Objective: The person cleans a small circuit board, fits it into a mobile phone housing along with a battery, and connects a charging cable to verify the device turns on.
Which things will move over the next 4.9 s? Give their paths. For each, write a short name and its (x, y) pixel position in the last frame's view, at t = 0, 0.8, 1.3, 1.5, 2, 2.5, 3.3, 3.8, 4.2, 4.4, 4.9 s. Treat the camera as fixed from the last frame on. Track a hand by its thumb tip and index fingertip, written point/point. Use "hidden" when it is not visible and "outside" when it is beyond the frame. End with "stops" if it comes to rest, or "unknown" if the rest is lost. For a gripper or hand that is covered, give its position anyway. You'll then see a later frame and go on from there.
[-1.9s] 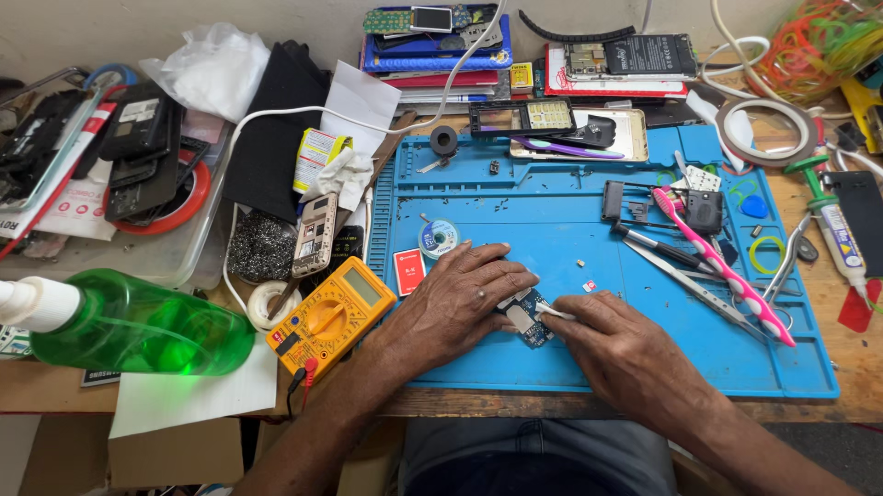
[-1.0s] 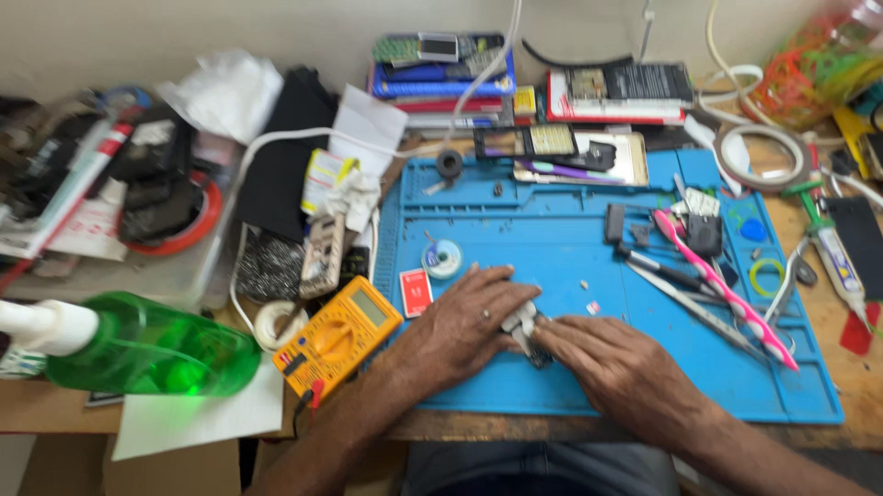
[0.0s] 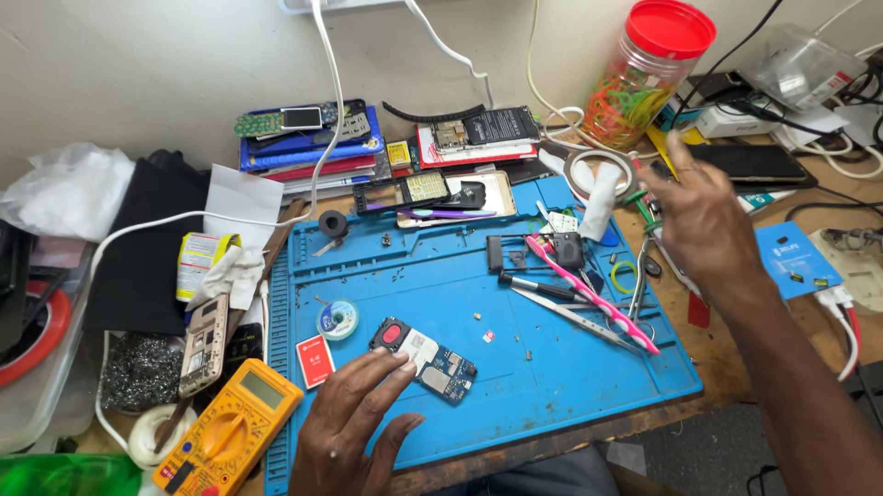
phone circuit board with red speaker: (422, 358) (421, 372) (430, 345) (431, 310) (414, 325) (414, 328) stops
left hand: (418, 417)/(408, 366) (393, 401)/(408, 329) (393, 348)/(420, 309) (388, 313)/(366, 253) (404, 341)/(409, 309) (404, 342)/(418, 317) (406, 345)/(422, 320) stops
right hand: (656, 198)/(643, 173) (501, 350)/(492, 337) (466, 359)/(466, 358) (475, 335)/(472, 332) (506, 323)/(500, 310) (445, 346)/(438, 335) (443, 356)/(436, 344) (444, 351)/(439, 338) (443, 349)/(445, 339) stops

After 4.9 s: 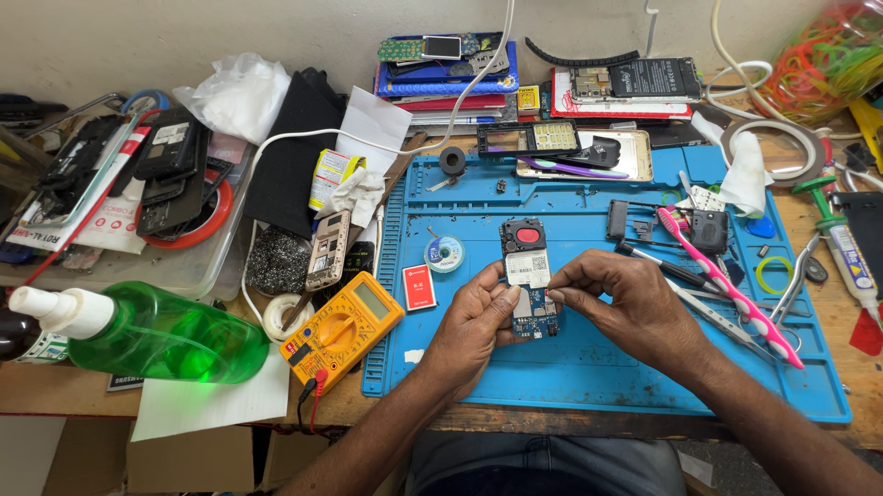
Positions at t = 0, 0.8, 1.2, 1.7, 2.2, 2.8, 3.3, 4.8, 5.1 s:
phone circuit board with red speaker: (528, 277) (531, 278) (533, 278) (531, 278) (532, 280) (531, 280) (530, 280) (551, 322) (551, 322)
small red and white SIM card: hidden hidden hidden hidden (553, 306) (551, 306) (549, 301) (550, 283) (546, 289)
left hand: (518, 287)/(535, 270) (520, 289)/(534, 265) (520, 290)/(533, 265) (519, 290)/(534, 267) (520, 290)/(536, 270) (519, 290)/(535, 270) (518, 290)/(535, 272) (535, 312)/(560, 272) (536, 313)/(558, 273)

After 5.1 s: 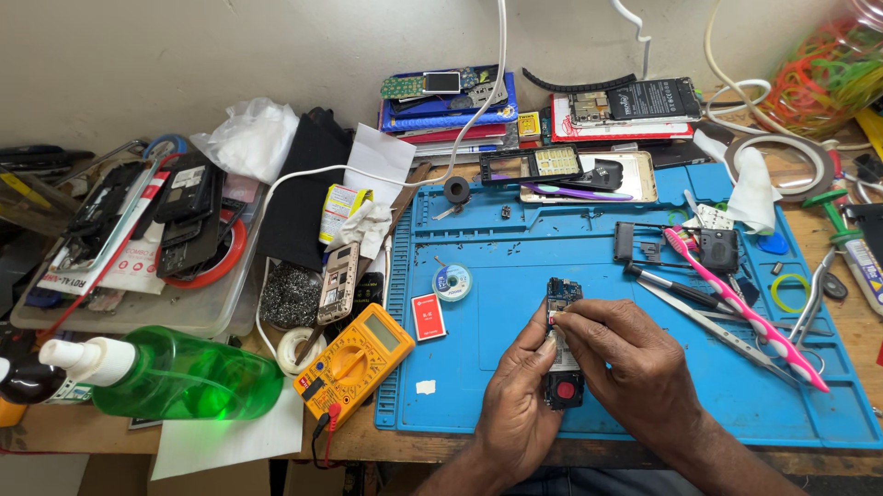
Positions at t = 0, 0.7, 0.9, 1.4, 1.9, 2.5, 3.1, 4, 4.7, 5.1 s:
right hand: (565, 338)/(562, 314) (570, 338)/(568, 315) (572, 338)/(569, 313) (575, 343)/(570, 315) (577, 343)/(573, 318) (577, 346)/(571, 322) (574, 345)/(571, 321) (572, 347)/(574, 326) (572, 353)/(575, 327) (592, 353)/(602, 303)

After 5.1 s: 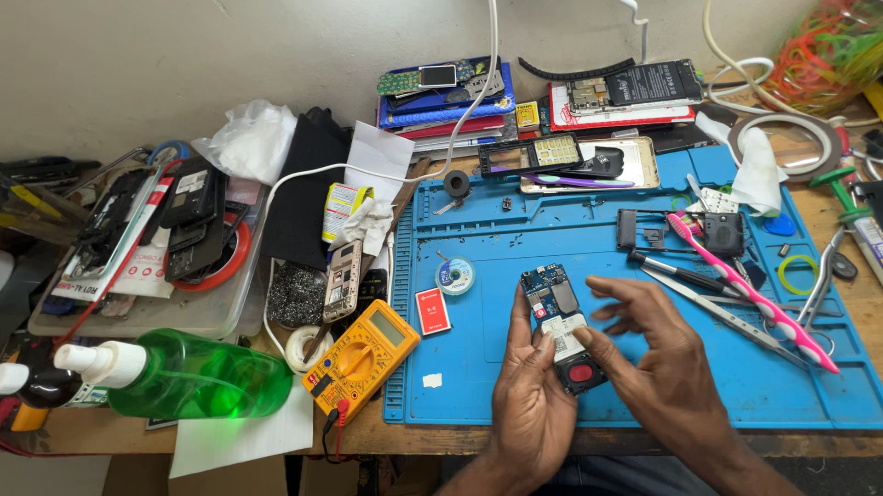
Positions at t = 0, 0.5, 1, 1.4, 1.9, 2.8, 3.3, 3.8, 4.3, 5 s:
phone circuit board with red speaker: (560, 325) (559, 310) (564, 297) (563, 296) (559, 292) (561, 289) (557, 292) (560, 301) (554, 334) (545, 316)
small red and white SIM card: (539, 310) (549, 324) (548, 320) (548, 320) (547, 318) (547, 312) (546, 319) hidden hidden (562, 339)
left hand: (544, 339)/(536, 285) (536, 317)/(543, 300) (540, 318)/(546, 297) (541, 318)/(545, 298) (540, 318)/(542, 295) (532, 315)/(526, 292) (535, 321)/(518, 271) (542, 334)/(530, 285) (516, 361)/(519, 308) (547, 350)/(545, 351)
right hand: (584, 338)/(592, 288) (584, 317)/(579, 296) (568, 330)/(566, 318) (566, 328)/(567, 313) (555, 328)/(557, 317) (564, 312)/(590, 252) (560, 332)/(565, 319) (599, 315)/(598, 302) (597, 355)/(586, 339) (582, 352)/(568, 328)

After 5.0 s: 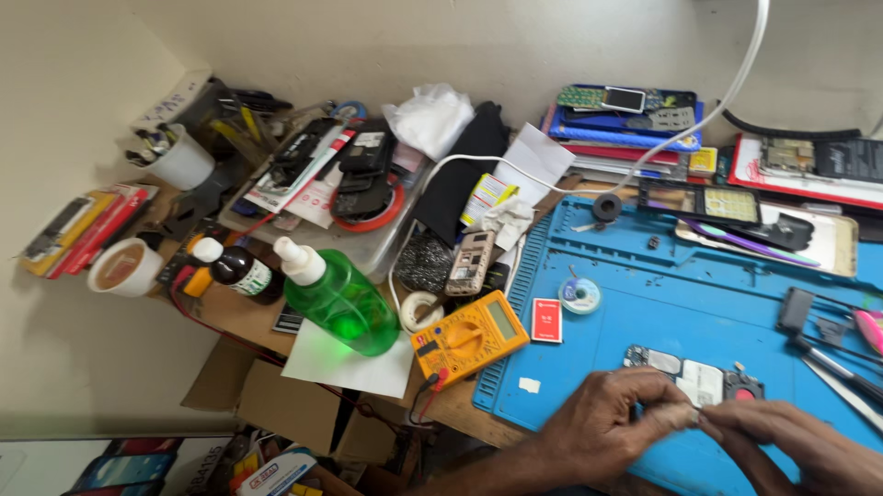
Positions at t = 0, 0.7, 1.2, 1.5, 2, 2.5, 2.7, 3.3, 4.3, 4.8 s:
phone circuit board with red speaker: (693, 380) (684, 377) (682, 374) (679, 374) (673, 371) (667, 370) (664, 367) (674, 371) (660, 373) (656, 374)
small red and white SIM card: (697, 412) (675, 398) (671, 396) (669, 396) (668, 393) (666, 391) (668, 392) (673, 393) (672, 398) (668, 398)
left hand: (685, 416)/(679, 417) (642, 399)/(653, 327) (644, 398)/(656, 326) (644, 399)/(656, 329) (644, 397)/(655, 338) (642, 396)/(655, 341) (632, 392)/(665, 373) (595, 396)/(662, 392) stops
right hand: (708, 435)/(700, 403) (689, 411)/(689, 395) (688, 414)/(686, 396) (685, 413)/(682, 394) (680, 405)/(678, 388) (677, 401)/(676, 386) (679, 402)/(680, 386) (693, 420)/(681, 392) (722, 406)/(674, 380) (715, 400)/(671, 385)

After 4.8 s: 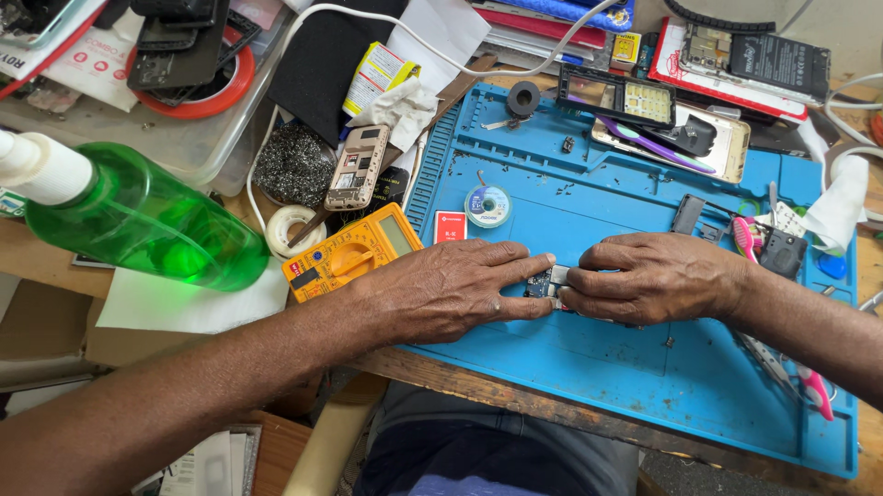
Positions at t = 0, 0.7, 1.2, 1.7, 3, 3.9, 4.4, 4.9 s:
phone circuit board with red speaker: (550, 282) (549, 281) (547, 280) (544, 280) (588, 285) outside outside (785, 323)
black plastic phone housing frame: (737, 234) (737, 234) (737, 234) (737, 234) (737, 234) (809, 208) (818, 254) (710, 275)
left hand: (495, 307)/(550, 304) (495, 305)/(550, 300) (496, 303)/(546, 294) (499, 318)/(529, 290) (560, 302)/(565, 286) (746, 201)/(782, 173) (769, 216)/(791, 222) (685, 287)/(699, 284)
right hand: (597, 301)/(562, 291) (591, 299)/(560, 288) (596, 298)/(562, 293) (589, 292)/(551, 290) (654, 343)/(701, 259) outside outside (716, 345)/(813, 304)

